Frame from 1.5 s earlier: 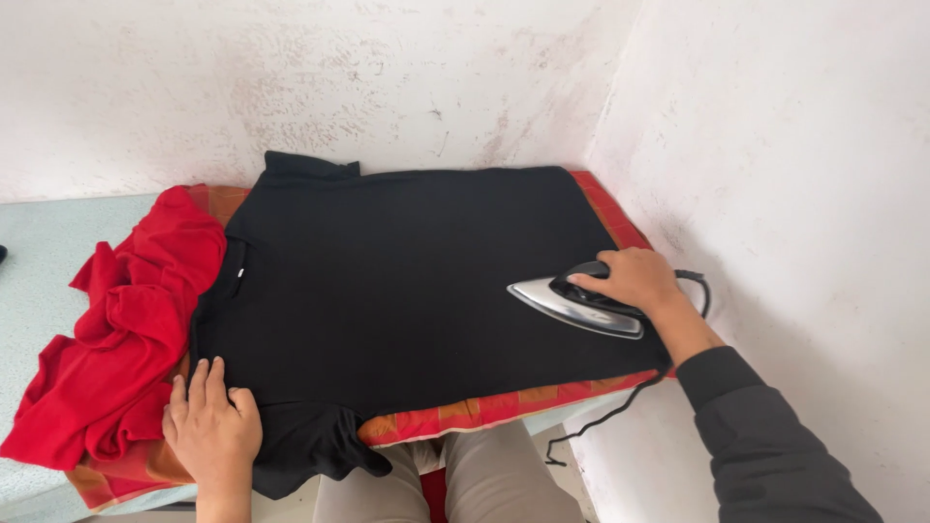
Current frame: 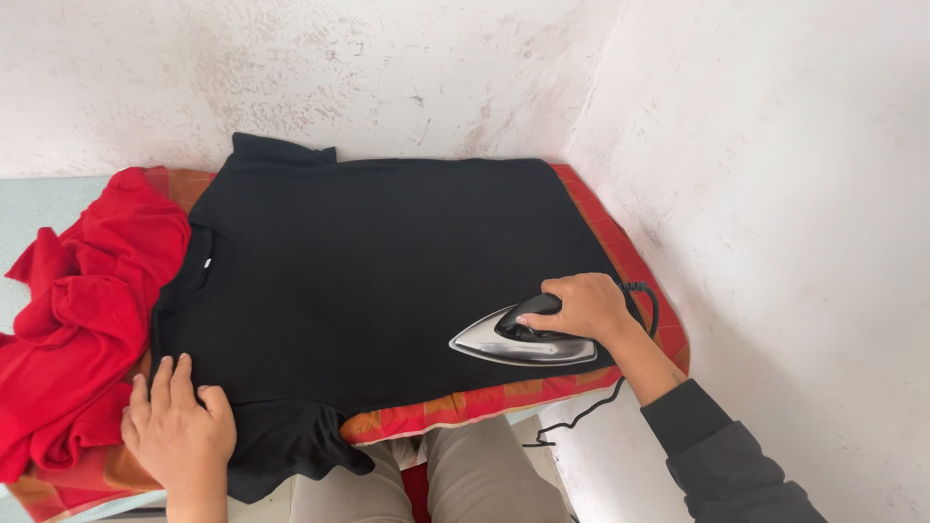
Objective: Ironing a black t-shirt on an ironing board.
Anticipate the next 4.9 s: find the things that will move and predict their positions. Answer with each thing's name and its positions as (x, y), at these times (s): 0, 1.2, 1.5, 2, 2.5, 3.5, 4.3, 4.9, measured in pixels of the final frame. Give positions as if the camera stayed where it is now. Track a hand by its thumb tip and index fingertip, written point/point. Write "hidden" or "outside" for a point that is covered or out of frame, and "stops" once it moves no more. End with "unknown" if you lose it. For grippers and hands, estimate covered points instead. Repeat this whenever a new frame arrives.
silver and black clothes iron: (526, 337) (494, 341) (393, 359) (428, 278) (584, 270) (405, 292) (303, 294) (256, 311)
left hand: (196, 393)/(180, 358) (192, 395)/(179, 360) (191, 395)/(179, 360) (194, 398)/(180, 362) (193, 400)/(180, 363) (178, 330)/(133, 317) (156, 319)/(144, 324) (157, 319)/(147, 326)
right hand: (523, 316)/(565, 310) (486, 321)/(529, 313) (377, 342)/(426, 327) (414, 236)/(446, 244) (591, 230)/(614, 247) (384, 261)/(415, 247) (282, 275)/(320, 257) (229, 290)/(269, 270)

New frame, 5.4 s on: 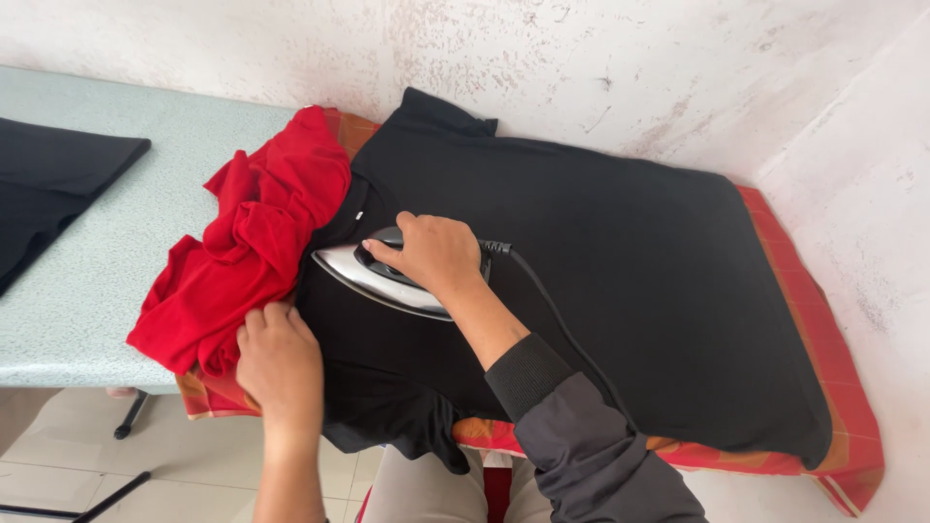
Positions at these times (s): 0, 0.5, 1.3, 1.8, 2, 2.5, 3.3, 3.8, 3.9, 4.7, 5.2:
silver and black clothes iron: (389, 275) (390, 307) (640, 325) (752, 370) (708, 400) (623, 401) (581, 411) (569, 391) (566, 388) (535, 397) (524, 376)
left hand: (292, 317)/(284, 320) (297, 337)/(283, 294) (305, 325)/(283, 304) (300, 326)/(291, 301) (301, 327)/(292, 303) (299, 329)/(290, 304) (300, 331)/(292, 306) (299, 331)/(292, 307) (299, 332)/(291, 308) (456, 427)/(445, 410) (409, 428)/(435, 435)
right hand: (369, 247)/(406, 232) (371, 285)/(403, 258) (640, 285)/(667, 283) (763, 332)/(798, 356) (715, 371)/(767, 387) (625, 373)/(679, 374) (582, 388)/(639, 385) (568, 365)/(624, 367) (563, 361)/(615, 361) (530, 374)/(584, 370) (514, 345)/(572, 352)

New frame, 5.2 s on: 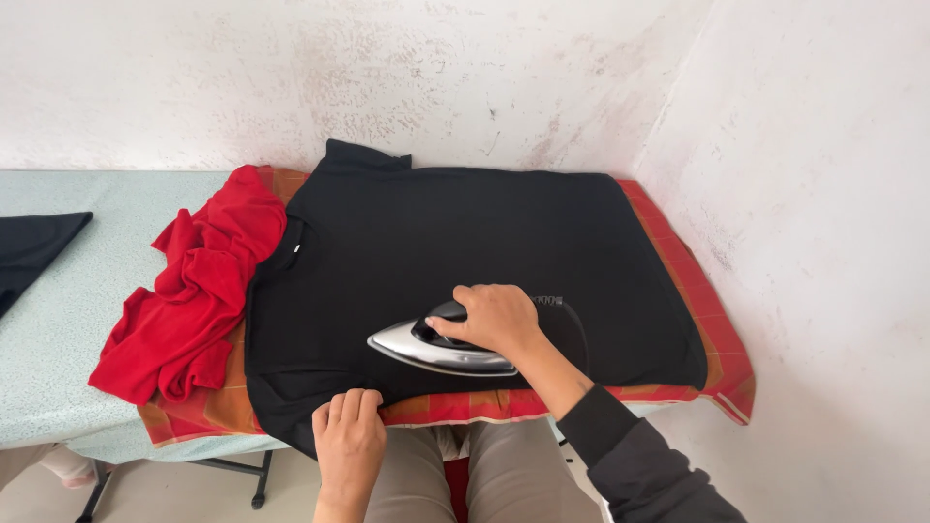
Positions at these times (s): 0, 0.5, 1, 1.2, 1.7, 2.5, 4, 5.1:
silver and black clothes iron: (443, 344) (476, 336) (608, 310) (598, 346) (572, 347) (532, 332) (494, 359) (599, 328)
left hand: (353, 406)/(377, 408) (354, 406)/(374, 407) (449, 407)/(461, 369) (451, 407)/(464, 365) (454, 408)/(455, 364) (512, 429)/(525, 396) (355, 335)/(338, 311) (344, 337)/(333, 315)
right hand: (431, 320)/(479, 318) (464, 313)/(505, 311) (606, 285)/(647, 290) (601, 326)/(643, 322) (576, 328)/(610, 319) (530, 312)/(569, 304) (490, 343)/(521, 326) (598, 306)/(628, 302)

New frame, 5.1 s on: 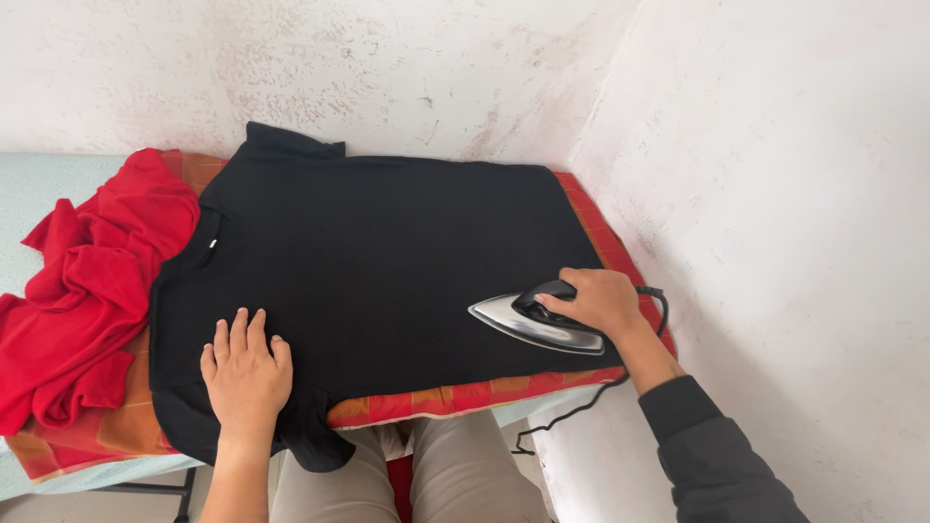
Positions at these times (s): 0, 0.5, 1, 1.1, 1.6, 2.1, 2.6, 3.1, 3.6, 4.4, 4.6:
silver and black clothes iron: (541, 320) (525, 327) (461, 363) (449, 354) (415, 349) (380, 358) (440, 344) (356, 340) (446, 261) (556, 258) (536, 254)
right hand: (540, 299)/(568, 294) (526, 308)/(555, 298) (461, 346)/(492, 332) (447, 339)/(479, 322) (411, 333)/(442, 313) (374, 341)/(411, 321) (436, 322)/(467, 307) (344, 314)/(381, 308) (444, 222)/(469, 230) (564, 223)/(587, 233) (542, 218)/(566, 223)

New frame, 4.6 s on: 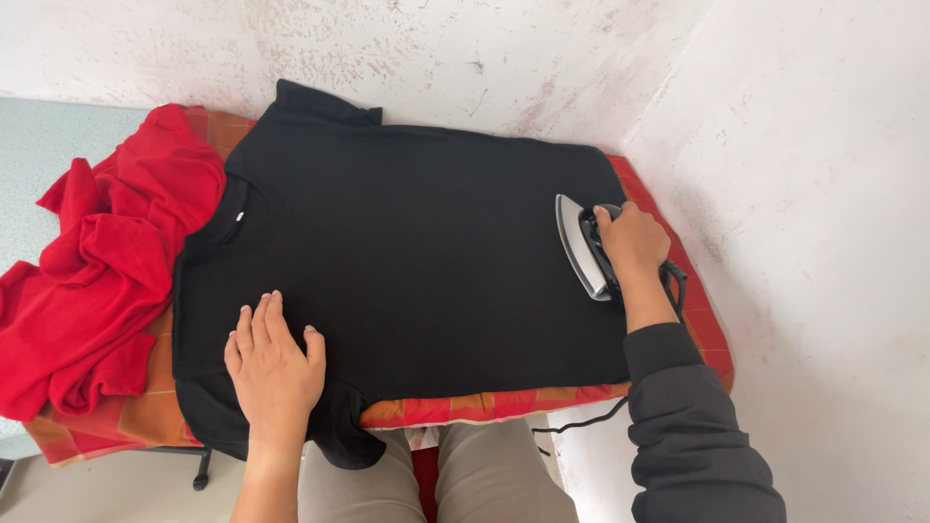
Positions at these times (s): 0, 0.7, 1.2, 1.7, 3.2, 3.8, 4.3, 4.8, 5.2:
silver and black clothes iron: (589, 248) (510, 218) (476, 207) (464, 209) (409, 270) (350, 205) (362, 183) (558, 209) (604, 256)
right hand: (601, 209)/(625, 215) (513, 177)/(536, 185) (478, 167)/(501, 171) (464, 171)/(488, 171) (405, 242)/(433, 237) (341, 171)/(370, 172) (356, 143)/(380, 153) (569, 167)/(594, 177) (610, 219)/(636, 227)

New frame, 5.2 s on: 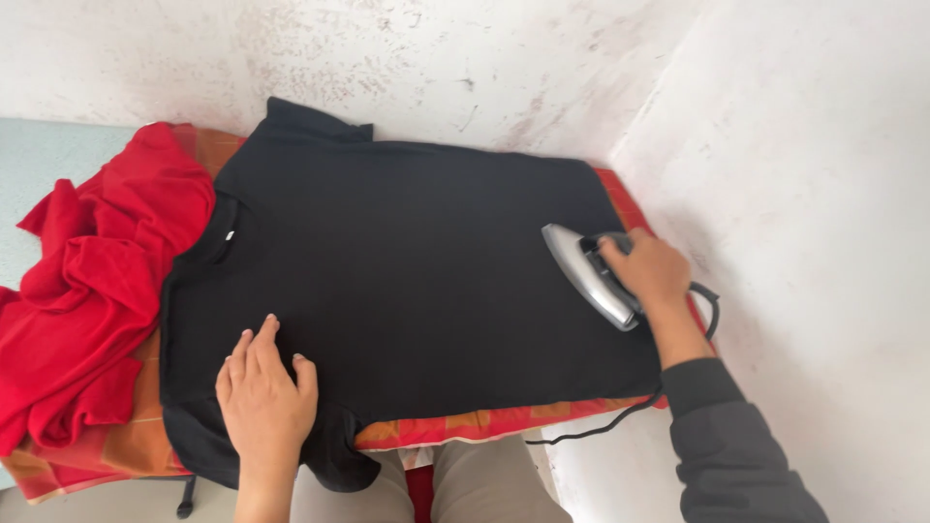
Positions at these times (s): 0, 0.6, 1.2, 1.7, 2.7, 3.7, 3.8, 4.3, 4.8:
silver and black clothes iron: (597, 276) (379, 328) (593, 284) (579, 341) (303, 333) (629, 311) (646, 315) (611, 336) (630, 348)
black t-shirt: (407, 283) (407, 283) (407, 283) (407, 283) (407, 283) (407, 283) (407, 283) (407, 283) (432, 288)
left hand: (293, 362)/(269, 320) (289, 351)/(270, 321) (289, 358)/(270, 326) (291, 355)/(269, 327) (172, 385)/(147, 346) (190, 362)/(155, 339) (190, 362)/(157, 340) (197, 363)/(171, 334) (207, 290)/(217, 304)
right hand: (603, 240)/(628, 246) (361, 289)/(408, 293) (612, 243)/(629, 250) (584, 312)/(607, 308) (282, 304)/(333, 290) (646, 270)/(667, 288) (665, 277)/(685, 301) (616, 296)/(652, 320) (643, 318)/(668, 336)

